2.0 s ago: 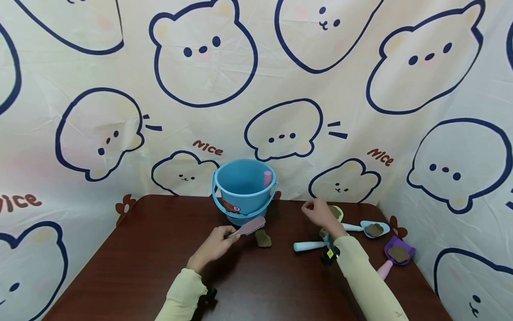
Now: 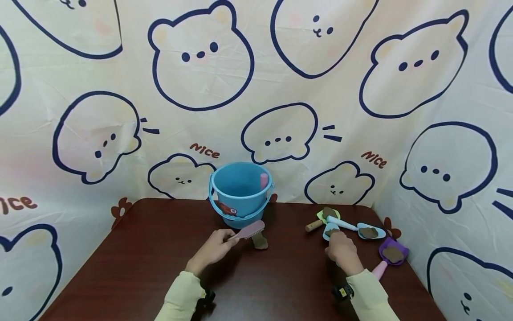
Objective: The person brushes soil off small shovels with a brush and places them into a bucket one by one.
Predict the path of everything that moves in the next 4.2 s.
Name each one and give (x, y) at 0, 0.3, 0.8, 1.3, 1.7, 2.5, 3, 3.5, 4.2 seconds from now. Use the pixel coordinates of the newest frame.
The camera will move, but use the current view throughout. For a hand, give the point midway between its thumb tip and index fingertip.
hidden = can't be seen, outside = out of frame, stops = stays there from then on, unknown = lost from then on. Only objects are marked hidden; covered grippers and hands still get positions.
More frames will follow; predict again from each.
pink brush: (247, 231) (248, 231) (247, 231) (247, 231) (250, 229) (264, 230) (271, 235) (267, 235) (259, 232)
light blue shovel with triangular blade: (333, 235) (340, 234) (331, 230) (314, 224) (298, 225) (276, 236) (273, 234) (275, 235) (280, 237)
left hand: (234, 239) (234, 239) (234, 239) (234, 238) (236, 238) (250, 244) (257, 248) (253, 247) (246, 243)
right hand: (325, 251) (332, 251) (331, 242) (320, 238) (302, 234) (282, 242) (280, 242) (283, 242) (284, 242)

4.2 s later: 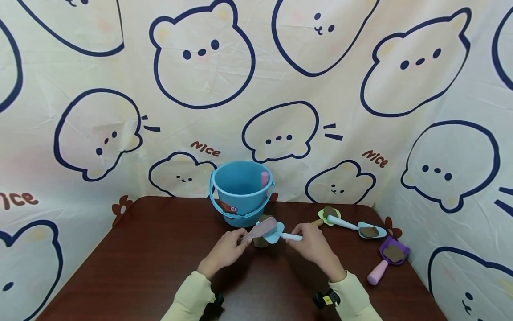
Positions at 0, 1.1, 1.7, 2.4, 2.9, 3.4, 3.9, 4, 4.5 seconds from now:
pink brush: (260, 230) (248, 224) (259, 229) (270, 234) (267, 233) (265, 231) stops
left hand: (246, 241) (235, 236) (245, 241) (256, 246) (254, 244) (251, 243) stops

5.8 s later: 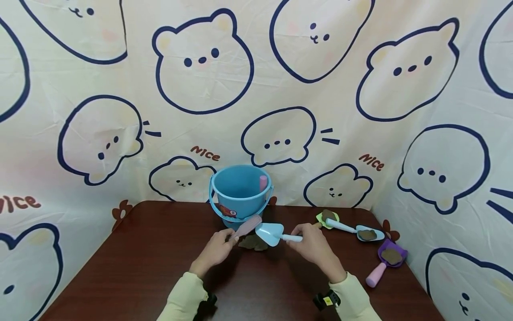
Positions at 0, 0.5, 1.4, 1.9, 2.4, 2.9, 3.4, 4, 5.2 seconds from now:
pink brush: (246, 227) (249, 226) (269, 232) (268, 235) (267, 235) (261, 233) (253, 229) (248, 229) (252, 224)
light blue shovel with triangular blade: (277, 235) (278, 234) (273, 237) (273, 237) (273, 237) (274, 237) (276, 237) (279, 236) (288, 233)
left hand: (232, 240) (235, 239) (257, 244) (256, 247) (253, 247) (248, 245) (239, 244) (235, 242) (237, 240)
right hand: (284, 242) (284, 240) (280, 242) (281, 242) (280, 242) (281, 243) (282, 242) (286, 242) (295, 241)

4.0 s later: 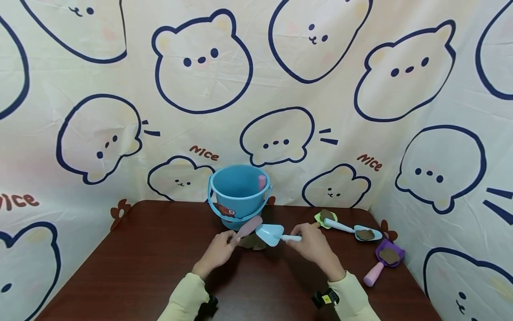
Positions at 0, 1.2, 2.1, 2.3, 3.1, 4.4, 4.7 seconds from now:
pink brush: (247, 228) (250, 224) (263, 228) (266, 229) (269, 231) (251, 226) (249, 225)
left hand: (233, 242) (235, 239) (251, 243) (254, 242) (257, 244) (238, 240) (236, 239)
right hand: (284, 241) (293, 240) (284, 247) (283, 248) (278, 250) (281, 247) (281, 247)

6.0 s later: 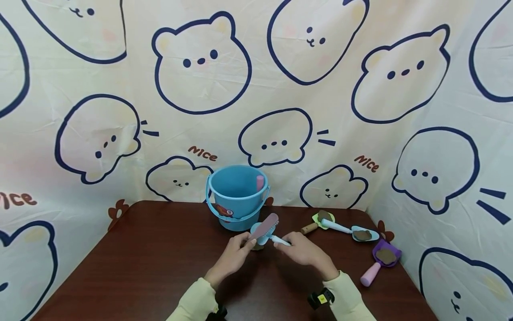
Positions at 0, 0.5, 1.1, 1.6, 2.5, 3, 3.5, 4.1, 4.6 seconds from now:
pink brush: (264, 227) (259, 226) (250, 224) (248, 224) (265, 227) (260, 228) (252, 225) (243, 222) (241, 225)
light blue shovel with triangular blade: (268, 235) (270, 234) (271, 232) (272, 231) (270, 234) (272, 233) (273, 231) (276, 227) (278, 212)
left hand: (251, 241) (247, 241) (237, 239) (235, 237) (252, 241) (247, 242) (239, 240) (230, 236) (227, 237)
right hand: (274, 250) (275, 250) (277, 247) (278, 247) (275, 248) (276, 247) (280, 247) (282, 243) (281, 229)

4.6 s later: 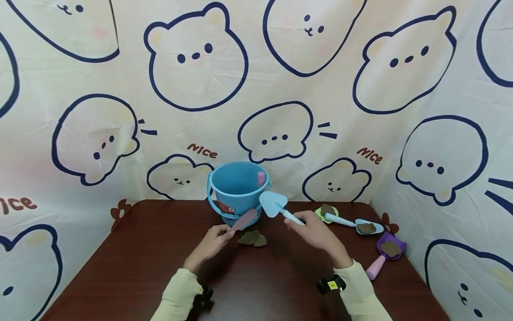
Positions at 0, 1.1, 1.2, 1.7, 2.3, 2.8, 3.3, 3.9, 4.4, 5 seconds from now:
light blue shovel with triangular blade: (279, 209) (252, 181) (253, 183) (254, 184) (254, 187) (257, 185) (256, 184) (223, 191) stops
right hand: (282, 225) (255, 187) (254, 187) (253, 185) (250, 186) (249, 185) (249, 185) (275, 189) (300, 217) (312, 218)

